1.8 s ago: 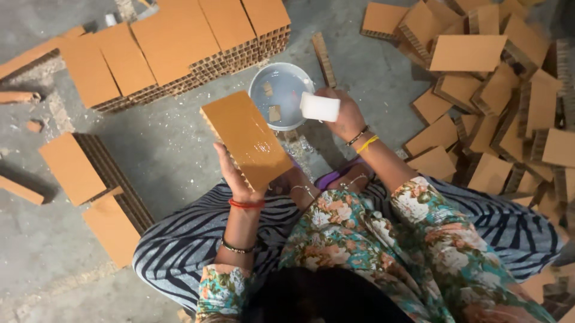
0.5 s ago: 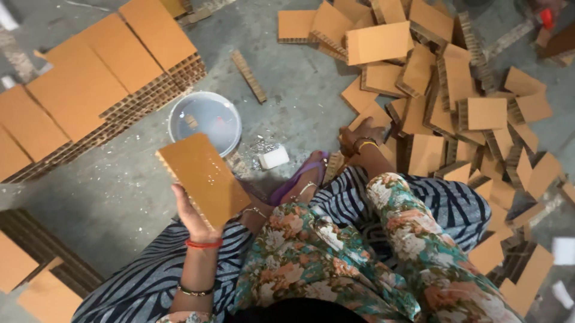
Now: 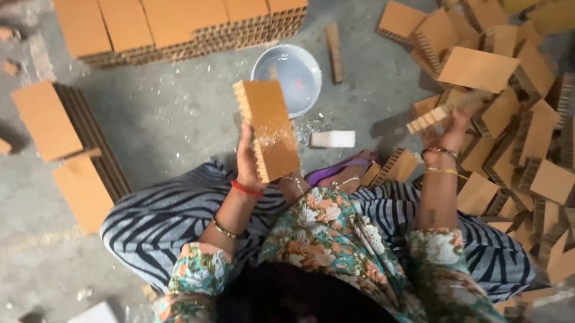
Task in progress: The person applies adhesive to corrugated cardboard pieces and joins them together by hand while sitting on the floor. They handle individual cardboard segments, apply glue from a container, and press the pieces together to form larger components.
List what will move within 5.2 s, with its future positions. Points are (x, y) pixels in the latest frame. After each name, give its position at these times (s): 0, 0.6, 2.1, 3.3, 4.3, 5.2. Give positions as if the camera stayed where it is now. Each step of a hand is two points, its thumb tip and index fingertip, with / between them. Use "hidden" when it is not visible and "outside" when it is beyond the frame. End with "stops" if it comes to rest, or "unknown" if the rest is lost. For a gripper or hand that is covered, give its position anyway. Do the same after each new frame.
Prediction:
brown honeycomb cardboard piece: (267, 130) (286, 134) (282, 137) (278, 120) outside outside
brown honeycomb cardboard piece: (442, 111) (299, 130) (293, 135) (294, 118) outside outside
left hand: (245, 124)/(269, 112) (288, 141)/(276, 102) (288, 139)/(272, 106) (260, 118)/(272, 108) (184, 5)/outside (178, 3)/outside
right hand: (442, 111)/(456, 102) (303, 173)/(312, 120) (299, 177)/(303, 125) (312, 156)/(316, 130) (373, 184)/(390, 161) (373, 181)/(384, 160)

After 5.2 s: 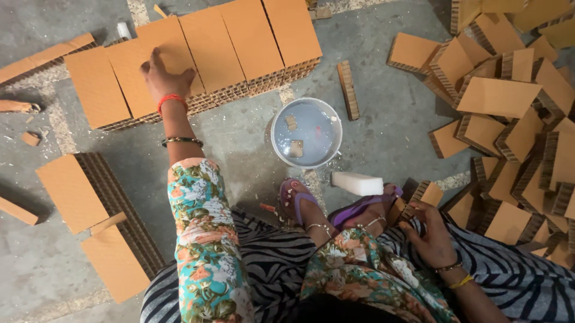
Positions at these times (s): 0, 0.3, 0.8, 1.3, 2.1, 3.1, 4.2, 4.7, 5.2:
white foam applicator block: (358, 184) (358, 184) (358, 184) (358, 184) (371, 178) (343, 131) (388, 180) (381, 208) (404, 251)
brown honeycomb cardboard piece: (169, 56) (199, 84) stops
brown honeycomb cardboard piece: (424, 198) (424, 198) (417, 193) (452, 148) (284, 189) (252, 169) (314, 176) (322, 184) (317, 179)
left hand: (192, 73)/(150, 48) (168, 75)/(124, 42) (301, 186)/(299, 166) (363, 223)/(366, 203) (280, 195)/(301, 164) (198, 186)/(248, 139) (287, 167)/(318, 158) (299, 174)/(327, 169) (288, 168)/(322, 163)
right hand: (402, 226)/(410, 204) (430, 219)/(428, 201) (418, 185)/(426, 171) (448, 174)/(486, 161) (366, 190)/(368, 165) (342, 142)/(343, 124) (357, 186)/(364, 173) (342, 214)/(343, 198) (397, 246)/(371, 228)

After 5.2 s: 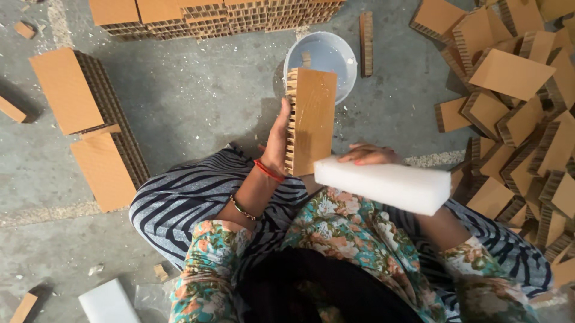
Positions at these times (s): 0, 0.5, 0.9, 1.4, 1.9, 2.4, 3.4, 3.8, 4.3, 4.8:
white foam applicator block: (382, 184) (390, 133) (411, 118) (389, 159) (384, 122) (366, 153) (360, 120) (368, 118) (356, 119) (356, 119)
brown honeycomb cardboard piece: (311, 121) (324, 144) (322, 139) (299, 114) (311, 136) (306, 114) (271, 110) (266, 105) (275, 106) (279, 103)
brown honeycomb cardboard piece: (511, 74) (511, 74) (511, 74) (511, 74) (511, 74) (511, 74) (511, 74) (511, 74) (511, 74) (506, 64)
left hand: (283, 100)/(318, 104) (307, 119)/(336, 128) (302, 115)/(333, 126) (272, 93)/(308, 94) (291, 109)/(323, 119) (302, 143)/(292, 99) (261, 111)/(252, 87) (238, 103)/(265, 89) (245, 96)/(272, 78) (249, 90)/(281, 77)
right hand: (376, 185)/(355, 168) (346, 133)/(355, 113) (368, 122)/(373, 109) (353, 166)/(354, 150) (344, 131)/(350, 115) (335, 161)/(334, 164) (351, 110)/(350, 100) (356, 125)/(354, 117) (420, 91)/(428, 78) (471, 78)/(505, 44)

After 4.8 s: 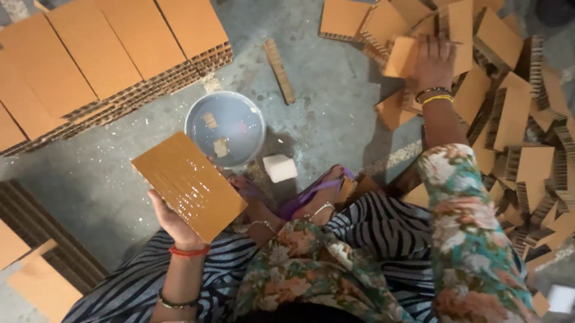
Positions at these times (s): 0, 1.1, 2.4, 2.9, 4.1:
brown honeycomb cardboard piece: (190, 187) (220, 202) (225, 207) (223, 185) (48, 85)
brown honeycomb cardboard piece: (428, 57) (213, 230) (218, 222) (210, 197) (32, 79)
left hand: (147, 191)/(188, 157) (219, 212)/(203, 169) (232, 207)/(210, 170) (181, 197)/(204, 168) (78, 76)/(3, 70)
right hand: (405, 74)/(423, 35) (261, 251)/(254, 186) (257, 257)/(249, 193) (266, 220)/(265, 187) (313, 212)/(318, 189)

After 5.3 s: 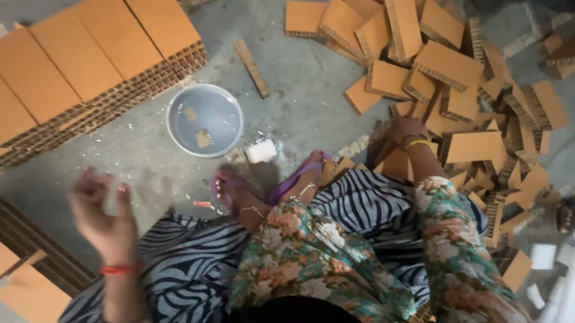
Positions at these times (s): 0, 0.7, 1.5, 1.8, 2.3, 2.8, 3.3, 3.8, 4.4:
white foam applicator block: (261, 152) (261, 152) (261, 152) (261, 152) (262, 151) (269, 106) (223, 111) (271, 103) (235, 159)
brown honeycomb cardboard piece: (388, 144) (395, 132) (271, 159) (245, 185) (160, 180) (147, 173) (154, 175) (177, 168) (228, 168)
left hand: (125, 183)/(95, 171) (232, 186)/(228, 169) (241, 207)/(239, 167) (203, 211)/(228, 173) (112, 199)/(149, 159) (115, 194)/(143, 160) (124, 194)/(151, 162) (149, 181)/(178, 158) (198, 176)/(226, 161)
right hand: (391, 129)/(397, 120) (403, 132)/(405, 117) (329, 159)/(314, 155) (284, 199)/(273, 187) (273, 165)/(268, 139) (266, 126)/(267, 111) (230, 134)/(229, 116) (265, 135)/(270, 118) (215, 175)/(216, 158)

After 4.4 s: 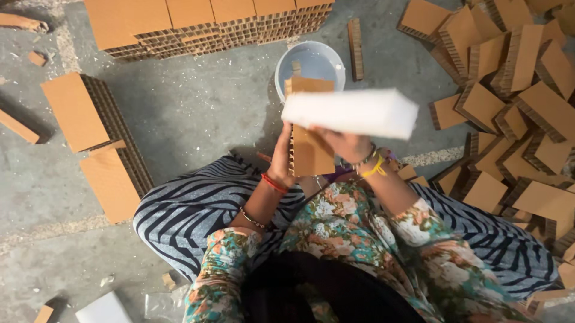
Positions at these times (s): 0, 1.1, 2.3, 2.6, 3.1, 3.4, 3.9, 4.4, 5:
white foam applicator block: (350, 112) (357, 160) (407, 103) (366, 108) (366, 142) (374, 122) (338, 123) (370, 114) (362, 127)
brown honeycomb cardboard piece: (311, 127) (321, 136) (311, 130) (306, 133) (309, 111) (319, 116) (264, 110) (268, 110) (285, 114)
left hand: (285, 122)/(310, 120) (296, 128)/(324, 133) (284, 115)/(316, 119) (283, 119)/(311, 120) (307, 154)/(297, 110) (321, 155)/(310, 113) (248, 115)/(267, 105) (249, 115)/(268, 103) (260, 115)/(286, 104)
right hand: (313, 124)/(320, 108) (333, 157)/(330, 136) (357, 119)/(365, 102) (333, 125)/(338, 109) (335, 148)/(332, 146) (359, 122)/(345, 124) (340, 108)/(339, 104) (355, 125)/(356, 114) (459, 99)/(476, 73)

